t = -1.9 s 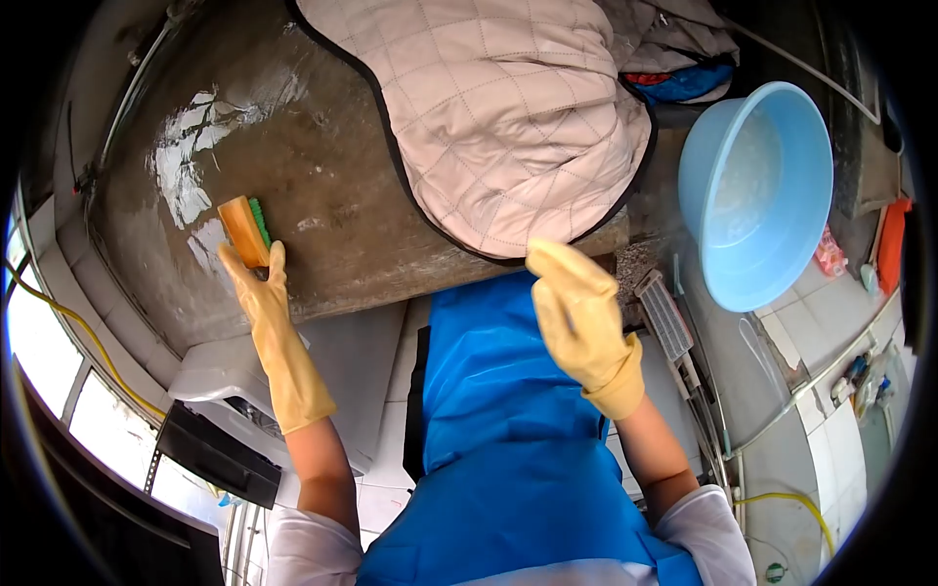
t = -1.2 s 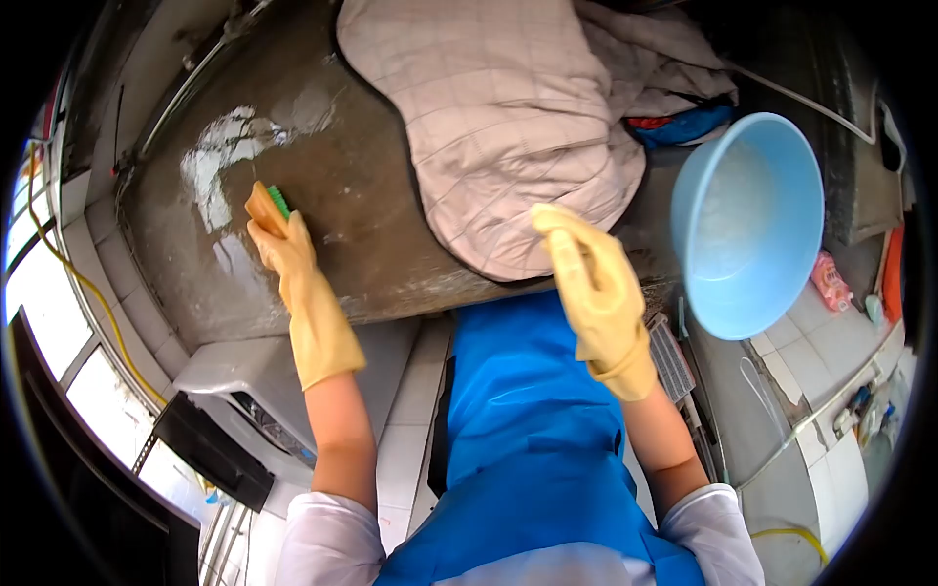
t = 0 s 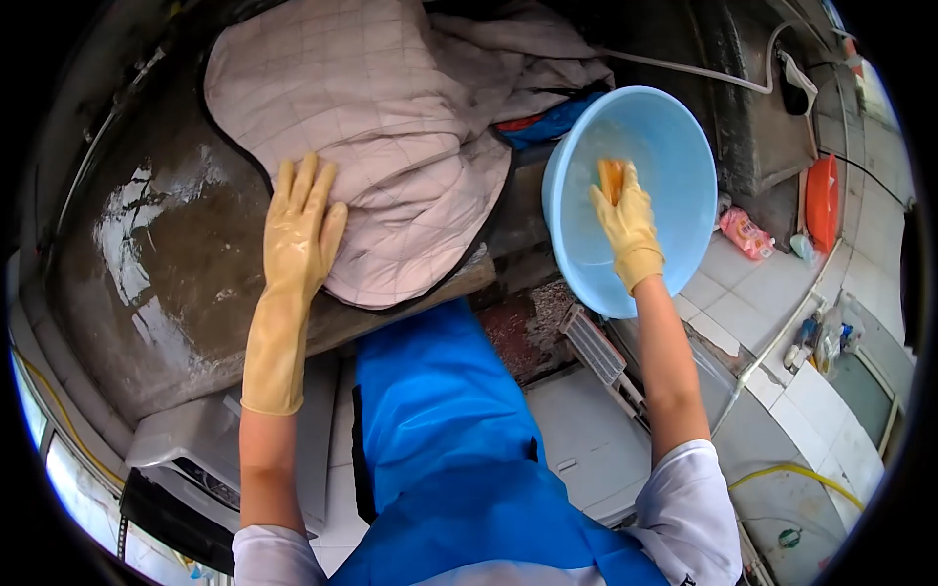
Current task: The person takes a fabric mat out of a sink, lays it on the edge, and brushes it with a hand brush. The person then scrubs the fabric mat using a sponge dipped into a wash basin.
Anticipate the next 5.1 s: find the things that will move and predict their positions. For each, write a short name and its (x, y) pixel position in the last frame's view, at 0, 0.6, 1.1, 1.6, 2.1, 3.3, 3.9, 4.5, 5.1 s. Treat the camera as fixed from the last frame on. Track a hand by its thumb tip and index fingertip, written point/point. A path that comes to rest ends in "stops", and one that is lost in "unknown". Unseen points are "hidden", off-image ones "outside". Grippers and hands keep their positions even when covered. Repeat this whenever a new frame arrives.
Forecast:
orange hand brush with green bristles: (610, 180) (278, 138) (269, 174) (276, 161) (262, 75) (402, 148) (368, 265) (506, 200) (474, 206)
pale pink quilted fabric mat: (374, 144) (374, 144) (374, 144) (374, 144) (374, 144) (374, 144) (374, 144) (390, 123) (350, 93)
left hand: (337, 204)/(327, 163) (319, 207)/(306, 190) (315, 203)/(304, 188) (314, 206)/(303, 194) (315, 208)/(304, 196) (260, 182)/(243, 160) (228, 30)/(200, 35) (415, 54)/(406, 29) outside
right hand: (598, 187)/(631, 161) (292, 163)/(280, 106) (265, 173)/(254, 137) (279, 158)/(267, 114) (265, 121)/(271, 87) (401, 187)/(371, 140) (355, 291)/(389, 219) (497, 215)/(534, 179) (456, 221)/(504, 163)

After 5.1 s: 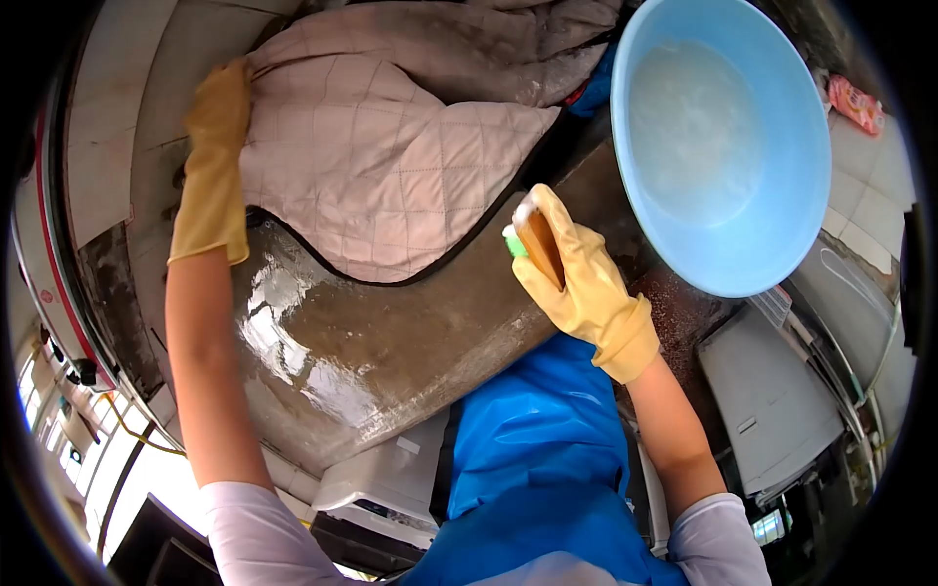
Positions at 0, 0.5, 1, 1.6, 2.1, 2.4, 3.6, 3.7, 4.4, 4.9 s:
orange hand brush with green bristles: (532, 243) (547, 241) (573, 289) (521, 244) (683, 106) (698, 138) (389, 129) (344, 290) (345, 272) (425, 88)
left hand: (239, 74)/(226, 64) (512, 216)/(490, 183) (513, 283)/(505, 271) (414, 298)/(339, 260) (353, 328)/(323, 308) (372, 313)/(330, 294) (416, 298)/(347, 272) (417, 302)/(351, 274) stops
right hand: (522, 264)/(542, 181) (545, 254)/(528, 221) (566, 309)/(599, 201) (503, 274)/(533, 201) (665, 124)/(686, 68) (659, 162)/(691, 99) (384, 179)/(362, 148) (351, 262)/(327, 235) (355, 254)/(340, 228) (420, 166)/(418, 148)

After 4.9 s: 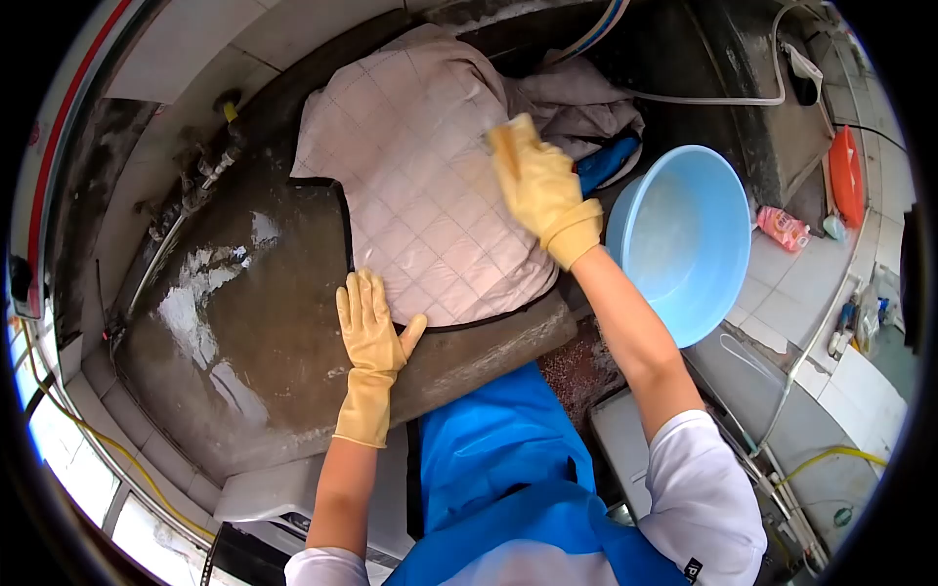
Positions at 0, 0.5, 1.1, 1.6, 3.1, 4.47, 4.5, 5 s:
orange hand brush with green bristles: (509, 146) (636, 149) (707, 357) (702, 420) (521, 242) (458, 267) (459, 270) (476, 280)
pale pink quilted fabric mat: (432, 190) (432, 190) (453, 186) (595, 318) (438, 218) (405, 279) (408, 279) (391, 254)
left hand: (421, 320)/(376, 279) (415, 312)/(378, 275) (415, 134)/(353, 107) (682, 257)/(637, 178) (366, 136)/(353, 152) (301, 301)/(263, 275) (309, 276)/(270, 246) (259, 179)/(253, 173)
right hand: (479, 204)/(477, 188) (621, 185)/(637, 136) (734, 361)/(714, 329) (726, 426)/(709, 393) (497, 249)/(546, 211) (443, 277)/(472, 218) (444, 278)/(474, 220) (456, 287)/(486, 239)

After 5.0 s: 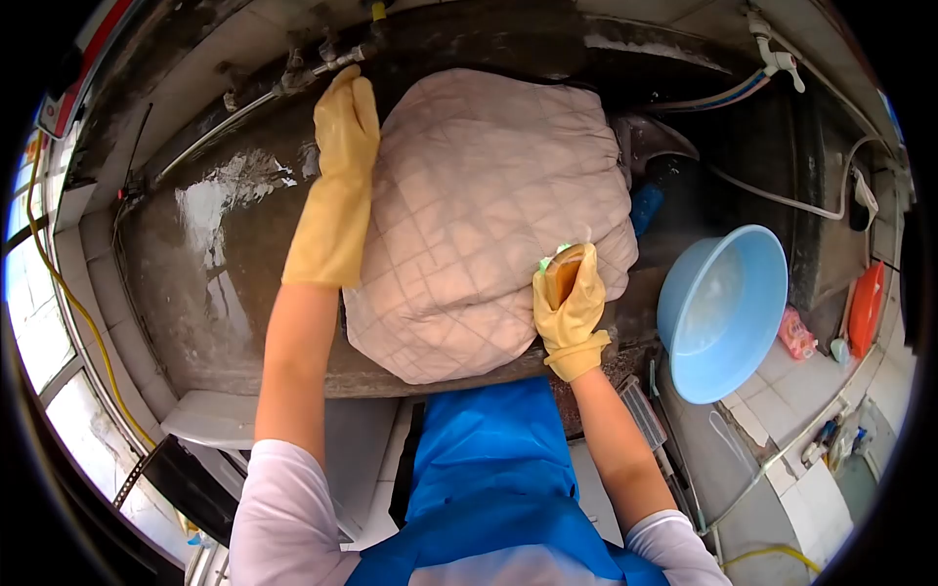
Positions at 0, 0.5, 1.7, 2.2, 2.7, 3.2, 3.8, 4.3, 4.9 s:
orange hand brush with green bristles: (561, 275) (565, 274) (539, 161) (539, 130) (555, 97) (486, 125) (751, 200) (719, 286) (380, 272)
pale pink quilted fabric mat: (484, 220) (477, 222) (413, 247) (481, 203) (480, 242) (487, 216) stops
left hand: (379, 89)/(373, 81) (324, 227)/(317, 204) (216, 220)/(219, 213) (433, 284)/(375, 229) (393, 394)/(353, 317) (362, 294)/(348, 254) (480, 284)/(437, 234) (467, 276)/(434, 234) (391, 311)/(325, 304)
right hand: (534, 275)/(590, 239) (532, 277)/(586, 239) (512, 172)/(552, 112) (515, 147)/(549, 101) (541, 112)/(577, 73) (479, 148)/(499, 90) (729, 213)/(741, 172) (700, 287)/(725, 274) (368, 305)/(360, 247)

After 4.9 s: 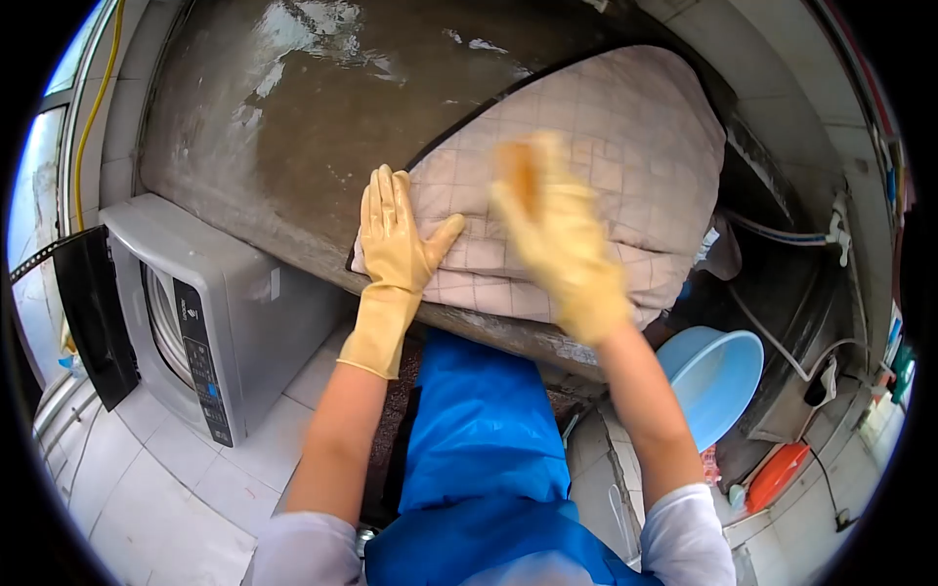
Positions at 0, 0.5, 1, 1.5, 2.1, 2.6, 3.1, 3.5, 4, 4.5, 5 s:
orange hand brush with green bristles: (517, 173) (430, 143) (621, 60) (486, 140) (558, 135) (621, 141) (668, 120) (620, 113) (536, 115) (715, 143) (572, 61)
right hand: (481, 194)/(512, 138) (521, 96)/(526, 57) (597, 79)/(603, 40) (541, 145)/(541, 120) (594, 154)/(607, 119) (621, 181)/(617, 138) (642, 139)/(649, 110) (615, 131)/(629, 107) (608, 129)/(610, 95) (692, 158)/(702, 136) (582, 98)/(585, 85)

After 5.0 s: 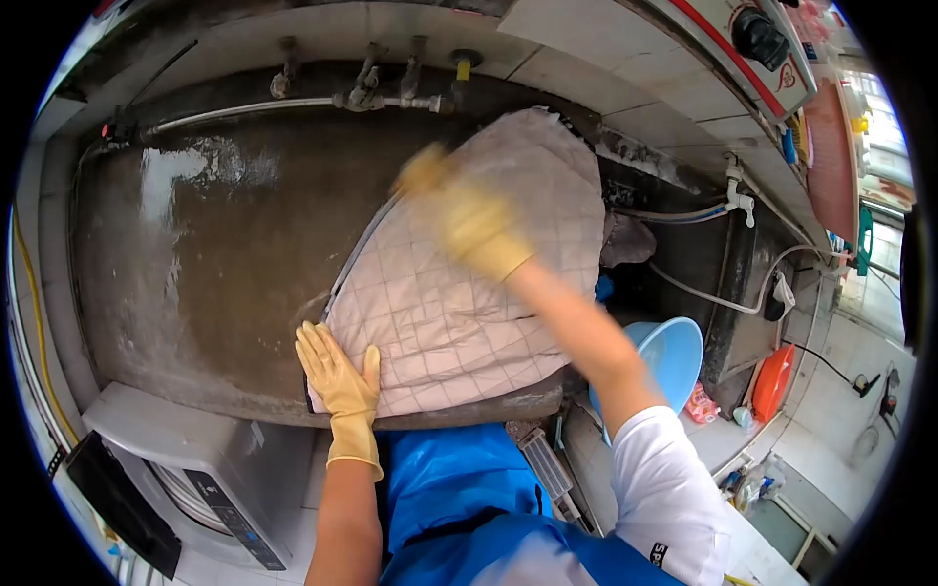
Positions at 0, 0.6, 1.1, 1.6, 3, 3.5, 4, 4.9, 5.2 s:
orange hand brush with green bristles: (422, 173) (596, 146) (586, 163) (650, 210) (372, 258) (303, 355) (388, 210) (408, 295) (417, 295)
pale pink quilted fabric mat: (469, 278) (469, 278) (469, 278) (469, 278) (392, 339) (413, 318) (415, 315) (443, 308) (442, 302)
right hand: (442, 211)/(441, 191) (562, 155)/(579, 129) (568, 180)/(581, 154) (637, 205)/(654, 202) (365, 321)/(338, 298) (352, 302)/(349, 277) (398, 251)/(392, 219) (432, 316)/(410, 289) (448, 309)/(429, 270)

